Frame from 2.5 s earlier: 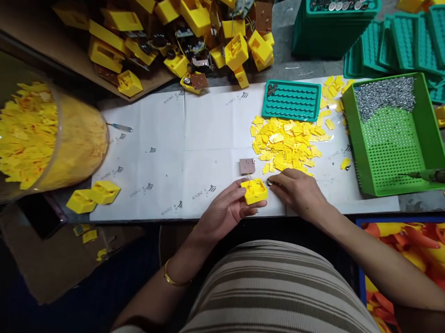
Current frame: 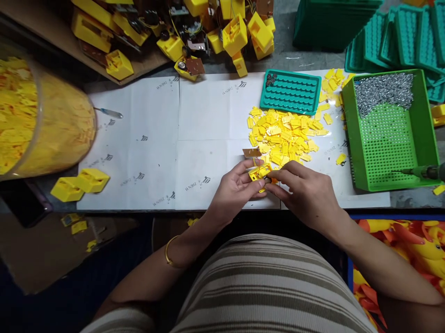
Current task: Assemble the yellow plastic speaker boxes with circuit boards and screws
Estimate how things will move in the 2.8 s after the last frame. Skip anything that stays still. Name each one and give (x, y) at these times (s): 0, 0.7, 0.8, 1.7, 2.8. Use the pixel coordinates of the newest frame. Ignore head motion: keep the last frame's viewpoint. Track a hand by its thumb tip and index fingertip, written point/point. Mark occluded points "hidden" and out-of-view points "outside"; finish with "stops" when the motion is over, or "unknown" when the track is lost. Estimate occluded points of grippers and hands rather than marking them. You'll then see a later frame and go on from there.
yellow plastic speaker box: (260, 176) (265, 179) (266, 178) (256, 186) (259, 184)
small brown and green circuit board: (252, 153) (259, 155) (261, 154) (253, 156) (264, 186)
left hand: (269, 182)/(263, 164) (268, 181)/(269, 164) (269, 182)/(271, 165) (271, 192)/(262, 176) (267, 183)/(269, 172)
right hand: (267, 184)/(270, 179) (277, 183)/(278, 183) (279, 183)/(279, 185) (294, 181)/(284, 167) (277, 191)/(271, 188)

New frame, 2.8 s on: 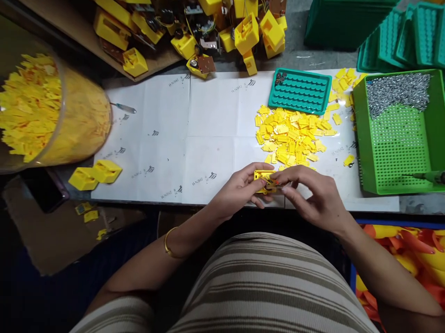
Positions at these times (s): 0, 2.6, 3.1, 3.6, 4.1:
yellow plastic speaker box: (265, 181) (308, 180) (317, 184) stops
small brown and green circuit board: (270, 183) (308, 180) (317, 184) stops
grey electric screwdriver: (438, 178) outside outside outside outside
left hand: (273, 181)/(274, 170) (318, 179)/(305, 165) (330, 181)/(315, 171) stops
right hand: (282, 189)/(277, 185) outside outside outside outside

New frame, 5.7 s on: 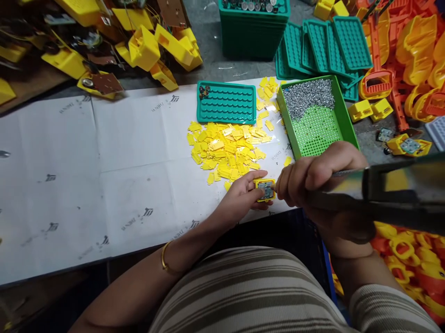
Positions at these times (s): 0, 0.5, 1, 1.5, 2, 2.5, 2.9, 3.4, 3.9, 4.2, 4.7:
yellow plastic speaker box: (265, 191) (266, 187) (249, 192) (229, 188) (197, 167) (184, 161) (170, 150) (171, 153) (174, 155) (173, 152) (170, 149)
grey electric screwdriver: hidden (437, 209) (344, 174) stops
left hand: (275, 186)/(272, 175) (268, 193)/(268, 174) (237, 206)/(255, 204) (220, 197)/(226, 172) (199, 160)/(208, 153) (185, 154)/(197, 148) (167, 144)/(181, 139) (171, 150)/(182, 140) (172, 152)/(184, 141) (168, 150)/(181, 138) (165, 147)/(175, 138)

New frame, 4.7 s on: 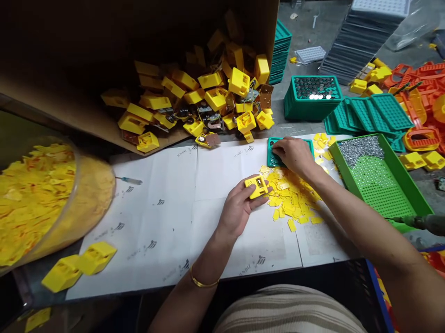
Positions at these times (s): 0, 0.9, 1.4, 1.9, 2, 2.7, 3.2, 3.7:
yellow plastic speaker box: (257, 187) (257, 191) (255, 185) (253, 182) (255, 183) (243, 178) (278, 196) (303, 206)
small yellow battery cover: hidden hidden hidden hidden hidden hidden (298, 196) (303, 203)
left hand: (256, 186)/(259, 178) (261, 188)/(264, 180) (253, 182)/(260, 175) (248, 179)/(256, 169) (252, 181)/(258, 170) (245, 179)/(244, 172) (280, 199)/(276, 186) (301, 209)/(300, 195)
right hand: (276, 150)/(272, 151) (266, 188)/(265, 191) (264, 181)/(261, 173) (260, 189)/(259, 187) (262, 189)/(261, 187) (264, 197)/(264, 198) (304, 198)/(302, 196) (311, 205)/(307, 202)

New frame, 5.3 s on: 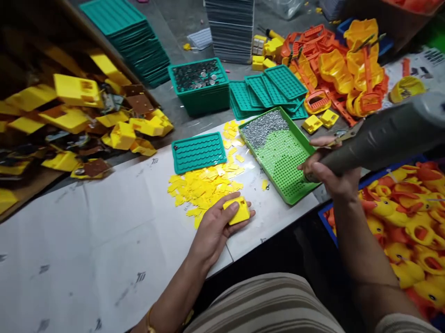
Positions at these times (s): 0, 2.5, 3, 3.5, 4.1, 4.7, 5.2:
yellow plastic speaker box: (237, 210) (261, 208) hidden hidden hidden hidden hidden
grey electric screwdriver: (379, 139) hidden hidden hidden (338, 173) stops
small yellow battery cover: (236, 205) (258, 202) hidden hidden hidden hidden hidden
teal battery tray: (199, 152) (199, 152) (199, 152) (199, 152) (201, 153) (202, 150) (198, 134)
left hand: (242, 202)/(240, 197) (267, 200)/(267, 202) unknown

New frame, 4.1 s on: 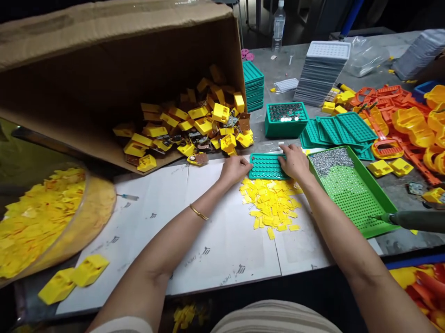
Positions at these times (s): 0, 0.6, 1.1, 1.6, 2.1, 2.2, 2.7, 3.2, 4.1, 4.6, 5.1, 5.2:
teal battery tray: (268, 166) (269, 164) (272, 152) (271, 151) (345, 118) (341, 125) (343, 130) stops
second yellow plastic speaker box: hidden hidden hidden hidden hidden hidden (230, 145) (227, 151) (214, 229) (244, 245) (258, 265) (258, 263)
small circuit board with wired speaker: hidden hidden hidden hidden hidden hidden hidden hidden hidden (255, 229) (264, 234) (265, 233)
left hand: (252, 166)/(250, 169) (255, 159)/(250, 162) (257, 151)/(251, 153) (261, 165)/(256, 162) (256, 163)/(253, 163) (253, 163)/(251, 164) (221, 171)/(220, 168) (236, 155)/(225, 147) (220, 238)/(217, 219) (246, 258)/(256, 231) (267, 282)/(268, 252) (266, 278)/(267, 249)
right hand: (279, 157)/(277, 150) (277, 156)/(273, 151) (280, 143)/(277, 141) (282, 140)/(281, 139) (360, 100)/(367, 94) (361, 107)/(365, 97) (280, 190)/(277, 189) (281, 201)/(275, 201) (209, 200)/(202, 202) (264, 235)/(265, 229) (284, 255)/(277, 246) (285, 255)/(278, 249)

